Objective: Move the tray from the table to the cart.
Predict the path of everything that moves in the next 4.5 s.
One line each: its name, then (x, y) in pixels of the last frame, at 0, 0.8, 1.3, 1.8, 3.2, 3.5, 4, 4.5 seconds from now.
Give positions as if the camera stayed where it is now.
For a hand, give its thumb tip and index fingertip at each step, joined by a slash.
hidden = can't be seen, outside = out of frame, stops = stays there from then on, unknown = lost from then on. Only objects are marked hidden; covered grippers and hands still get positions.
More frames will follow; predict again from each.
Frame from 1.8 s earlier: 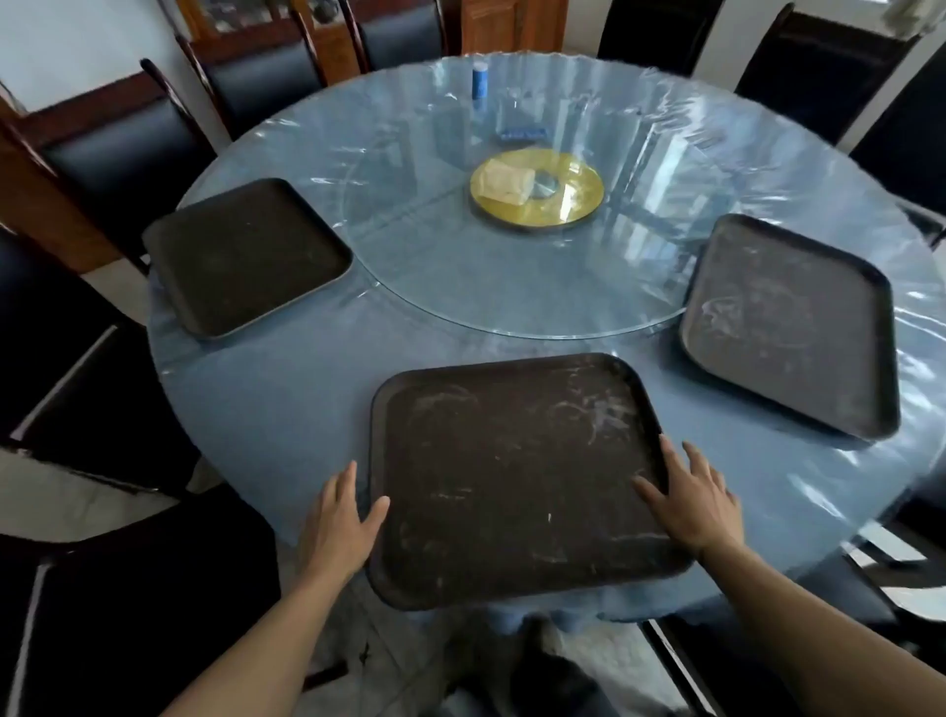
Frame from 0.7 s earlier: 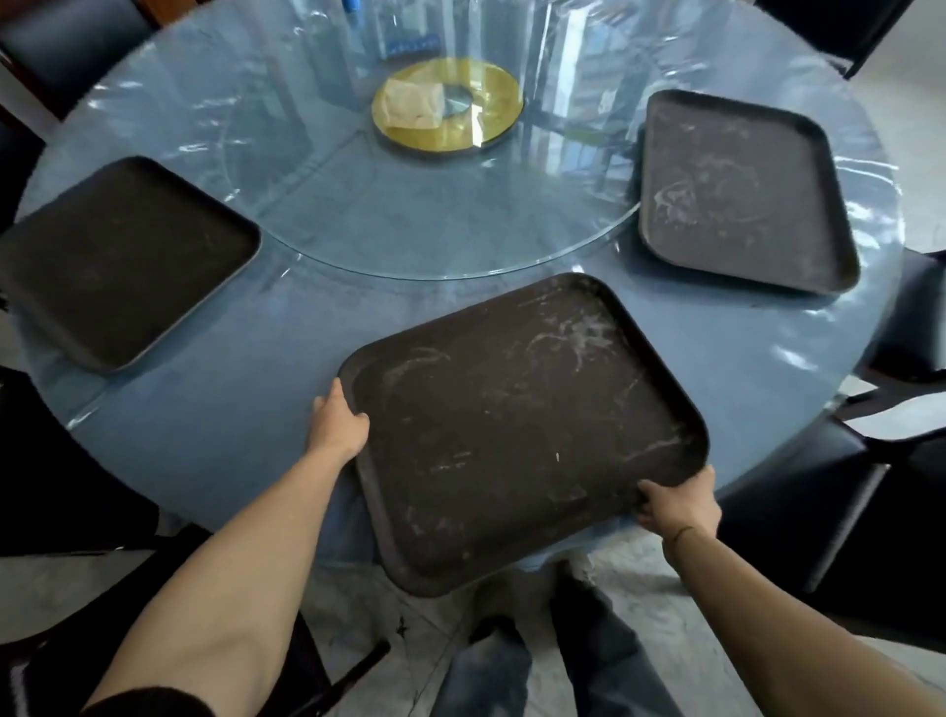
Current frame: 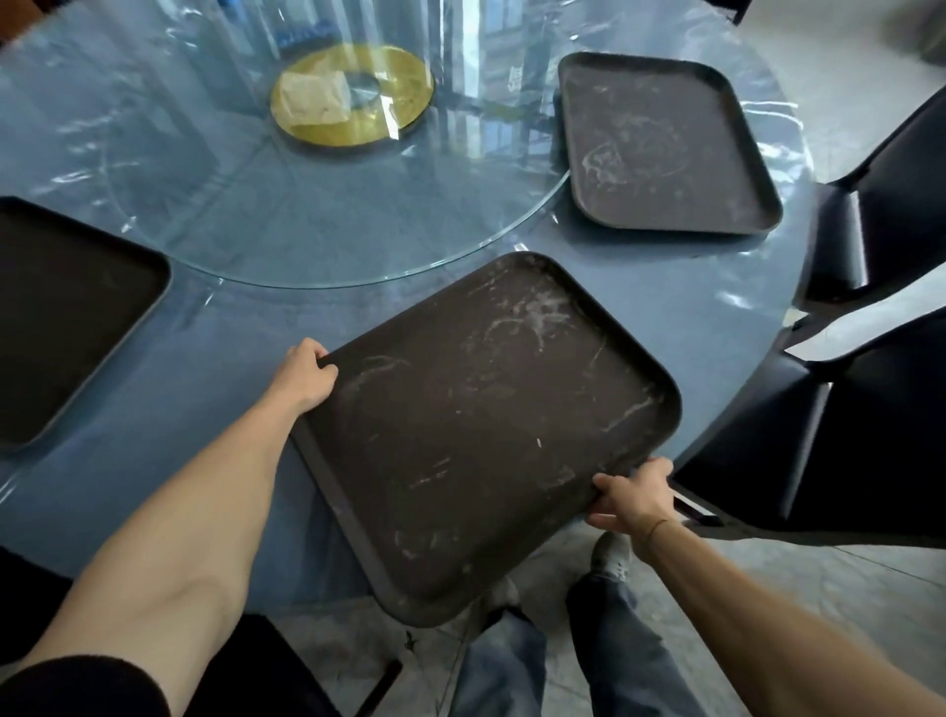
dark brown serving tray: (485, 426) (693, 412) outside outside outside outside outside outside
left hand: (332, 369)/(323, 359) (502, 325)/(501, 322) outside outside outside outside outside outside
right hand: (603, 478)/(630, 466) (910, 480)/(936, 459) outside unknown

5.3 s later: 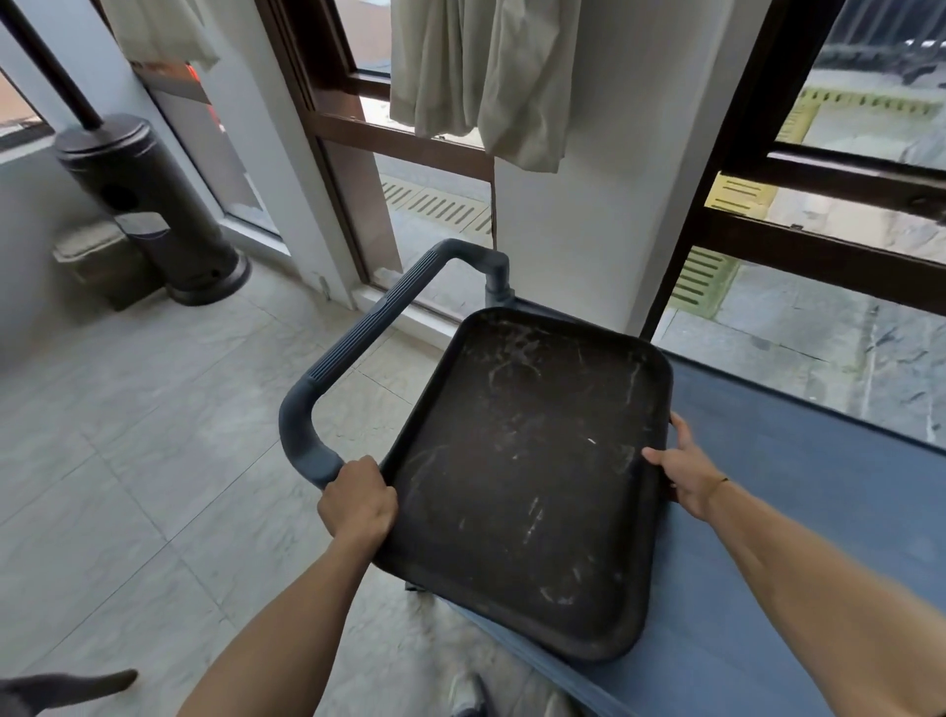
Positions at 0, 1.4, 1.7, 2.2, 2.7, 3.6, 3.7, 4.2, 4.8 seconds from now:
left hand: (369, 486)/(383, 483) (359, 494)/(368, 490) (372, 485)/(367, 485) (406, 445)/(389, 425) (319, 496)/(271, 428) unknown
right hand: (645, 457)/(661, 416) (646, 476)/(653, 428) (632, 481)/(653, 433) (597, 436)/(621, 391) (472, 431)/(486, 358) outside outside unknown

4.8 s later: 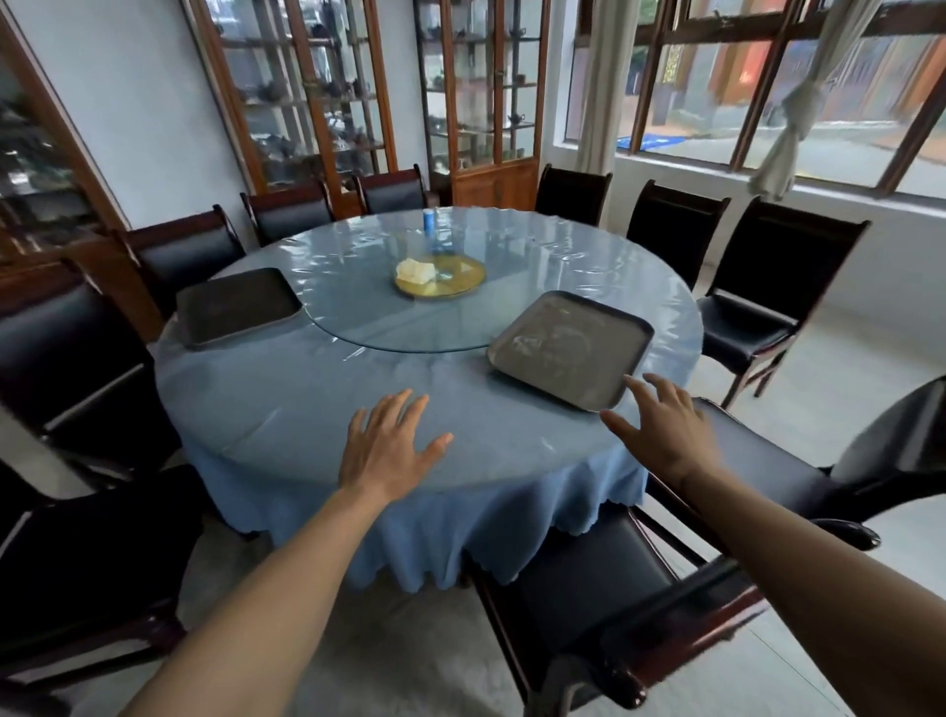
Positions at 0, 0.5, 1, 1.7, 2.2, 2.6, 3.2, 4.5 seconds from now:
dark brown serving tray with white stains: (572, 347) (572, 347) (572, 347) (572, 347) (571, 351) (571, 339) (602, 308) outside
left hand: (443, 430)/(421, 392) (484, 353)/(468, 328) (509, 320)/(499, 304) (511, 327)/(505, 322) (512, 329)/(508, 328) (512, 313)/(509, 315) (539, 278)/(536, 281) outside
right hand: (605, 407)/(628, 371) (621, 357)/(646, 336) (619, 345)/(645, 330) (612, 371)/(639, 368) (625, 376)/(637, 377) (633, 357)/(637, 359) (685, 327)/(696, 329) unknown

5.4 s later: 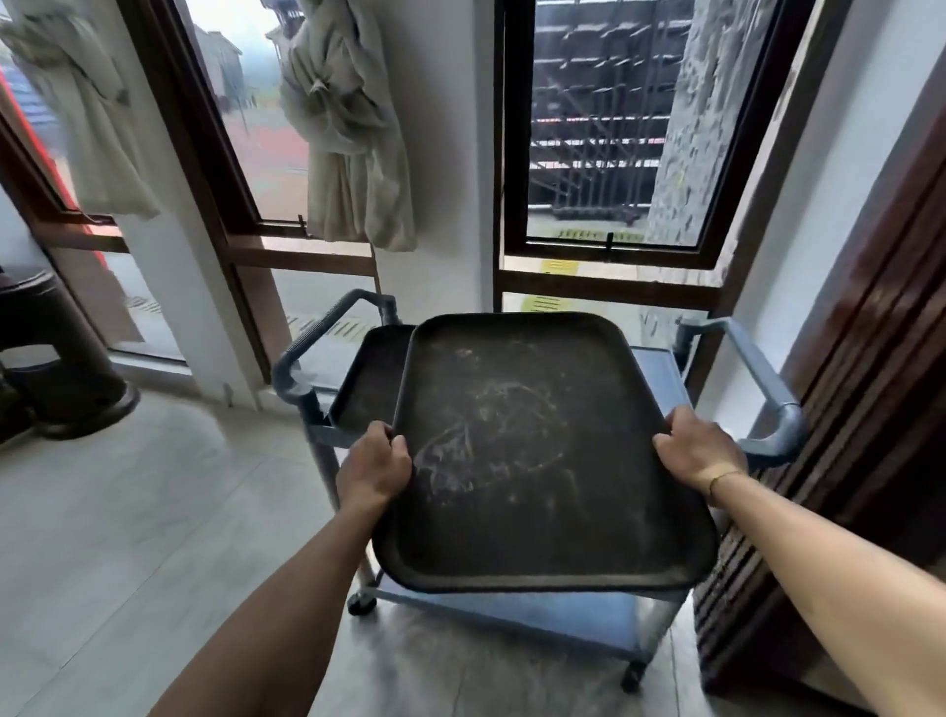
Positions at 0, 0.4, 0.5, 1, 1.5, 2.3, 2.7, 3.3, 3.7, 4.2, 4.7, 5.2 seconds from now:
dark brown serving tray with white stains: (535, 446) (602, 402) (616, 393) (643, 374) (625, 371) (626, 388) (628, 393) (627, 382) (614, 378) (614, 378) hidden hidden
left hand: (402, 430)/(397, 432) (493, 379)/(487, 383) (507, 373)/(501, 378) (543, 354)/(540, 359) (537, 359)/(533, 364) (543, 379)/(541, 384) (545, 388)/(542, 393) (544, 388)/(534, 383) (508, 344)/(491, 331) (367, 391)/(323, 376) outside unknown
right hand: (665, 432)/(673, 427) (713, 412)/(728, 416) (717, 404)/(734, 413) (727, 393)/(741, 402) (707, 393)/(723, 401) (722, 411)/(729, 423) (722, 419)/(729, 428) (702, 388)/(717, 390) (619, 329)/(633, 314) (489, 339)/(485, 313) (241, 516)/(207, 463) unknown

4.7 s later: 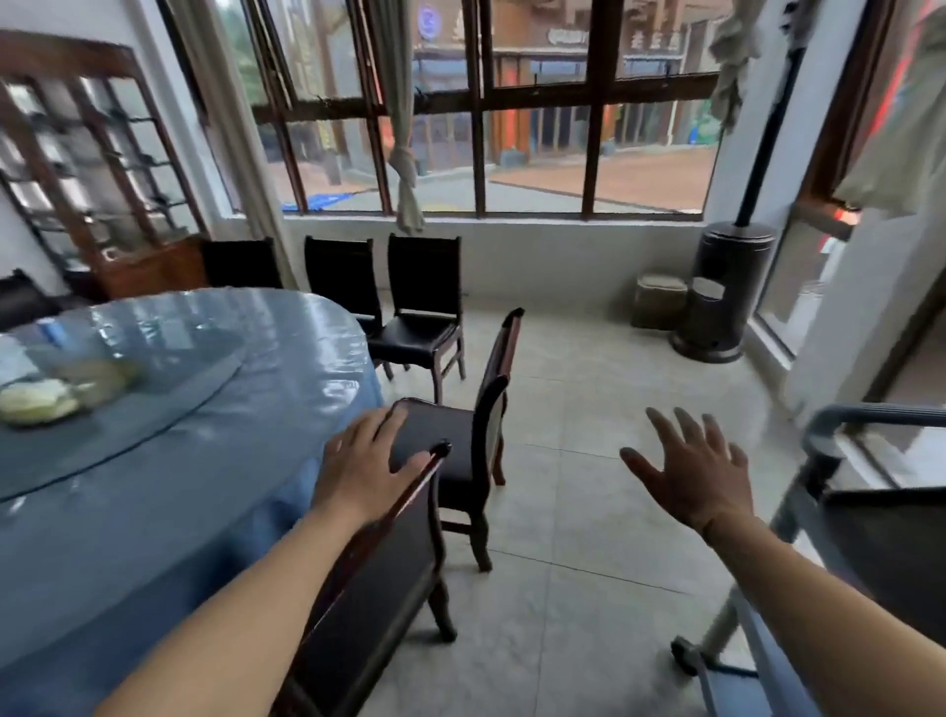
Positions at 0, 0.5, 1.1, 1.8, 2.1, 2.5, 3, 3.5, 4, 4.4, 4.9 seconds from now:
left hand: (422, 451)/(399, 412) outside outside outside outside outside outside outside outside outside outside
right hand: (629, 446)/(654, 402) (139, 492)/(180, 435) outside outside outside outside outside outside outside outside outside

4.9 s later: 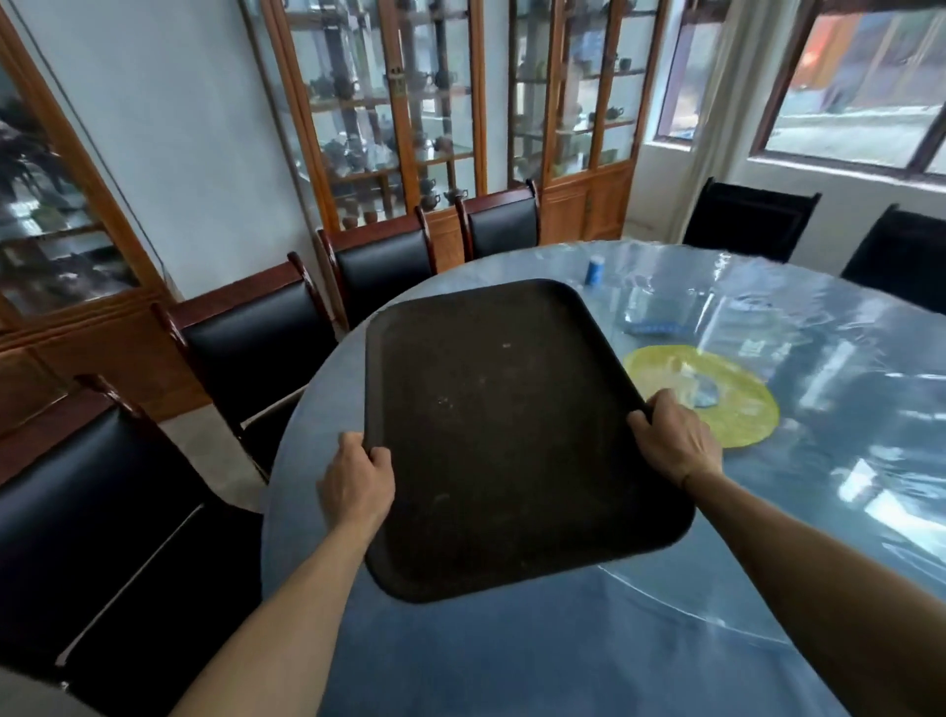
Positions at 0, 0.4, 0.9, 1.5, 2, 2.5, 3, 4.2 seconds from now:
plain dark brown serving tray: (513, 436) (831, 522) outside hidden hidden hidden hidden hidden
left hand: (384, 444)/(374, 444) (630, 479)/(621, 483) outside unknown
right hand: (651, 414)/(665, 420) outside unknown

